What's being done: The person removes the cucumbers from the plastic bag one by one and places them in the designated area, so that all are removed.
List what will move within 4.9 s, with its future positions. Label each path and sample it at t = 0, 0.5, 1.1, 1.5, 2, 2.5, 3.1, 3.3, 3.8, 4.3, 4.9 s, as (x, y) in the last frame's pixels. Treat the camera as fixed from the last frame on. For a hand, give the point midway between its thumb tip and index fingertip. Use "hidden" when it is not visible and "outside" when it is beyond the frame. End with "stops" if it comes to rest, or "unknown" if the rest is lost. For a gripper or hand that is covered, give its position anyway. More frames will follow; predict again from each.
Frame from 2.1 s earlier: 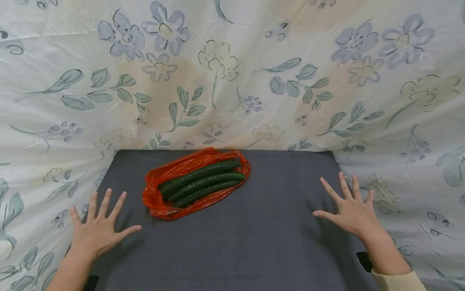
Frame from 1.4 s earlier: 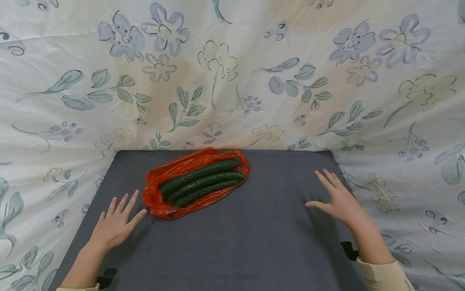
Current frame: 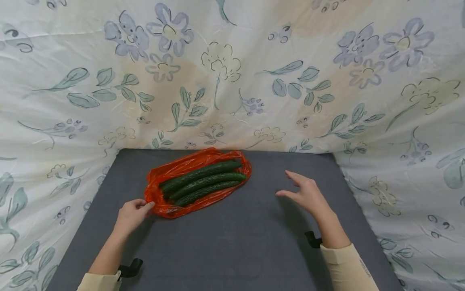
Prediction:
right hand: (283, 184) (276, 182) (261, 177) (251, 174) (238, 173) (225, 170) (216, 166) (215, 167) (213, 168) (212, 169) (217, 166)

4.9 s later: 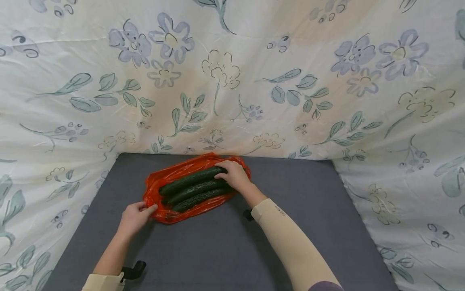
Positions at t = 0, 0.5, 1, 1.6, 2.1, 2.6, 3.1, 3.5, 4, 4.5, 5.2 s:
dark green cucumber: (201, 175) (217, 169) (247, 165) (282, 167) (289, 174) stops
left hand: (155, 210) (153, 209) (152, 207) (152, 208) (152, 205) stops
right hand: (216, 171) (238, 166) (267, 165) (300, 170) (303, 176) (292, 177) (266, 177) (250, 178) (232, 177) (220, 181) (216, 182)

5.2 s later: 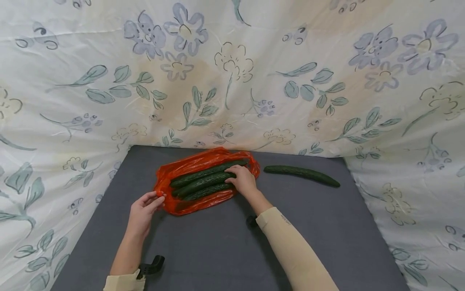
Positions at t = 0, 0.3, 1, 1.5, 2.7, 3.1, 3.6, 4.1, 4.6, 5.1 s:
curved green cucumber with a pale tip: (216, 179) (217, 177) (234, 167) (261, 168) (301, 178) stops
right hand: (226, 177) (229, 174) (254, 168) (279, 170) (312, 180) (293, 175) (264, 174) (240, 178) (226, 170) (220, 169)

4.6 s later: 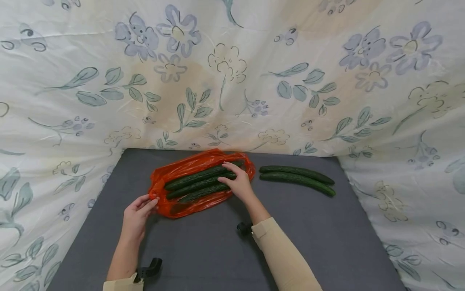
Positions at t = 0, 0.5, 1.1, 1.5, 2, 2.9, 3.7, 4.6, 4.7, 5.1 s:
slender dark green cucumber: (204, 174) (204, 174) (204, 174) (209, 171) (211, 171) (265, 177) (295, 185) (295, 187) stops
right hand: (221, 171) (215, 170) (213, 172) (219, 168) (234, 170) (282, 180) (306, 189) (303, 188) (300, 185) (281, 168)

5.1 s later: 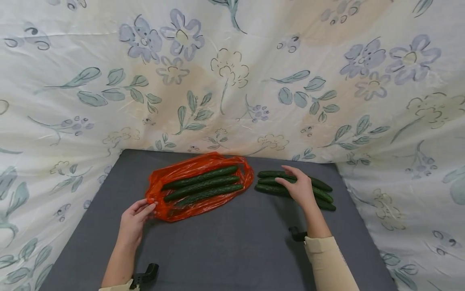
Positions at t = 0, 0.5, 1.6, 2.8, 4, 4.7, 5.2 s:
bumpy dark green cucumber: (209, 193) (209, 193) (209, 194) (210, 184) (237, 180) (257, 185) (271, 191)
right hand: (281, 173) (252, 167) (220, 189) (232, 181) (262, 181) (279, 187) (292, 197)

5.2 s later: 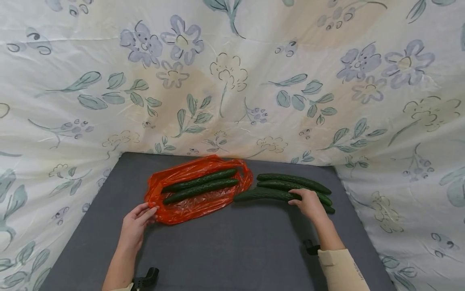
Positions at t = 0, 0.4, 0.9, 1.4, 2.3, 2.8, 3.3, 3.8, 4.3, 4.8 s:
bumpy dark green cucumber: (270, 193) (283, 201) (288, 205) stops
right hand: (291, 199) (303, 206) (307, 211) (307, 209) (282, 194) (264, 187) (247, 180) (235, 175) (225, 176) (215, 182)

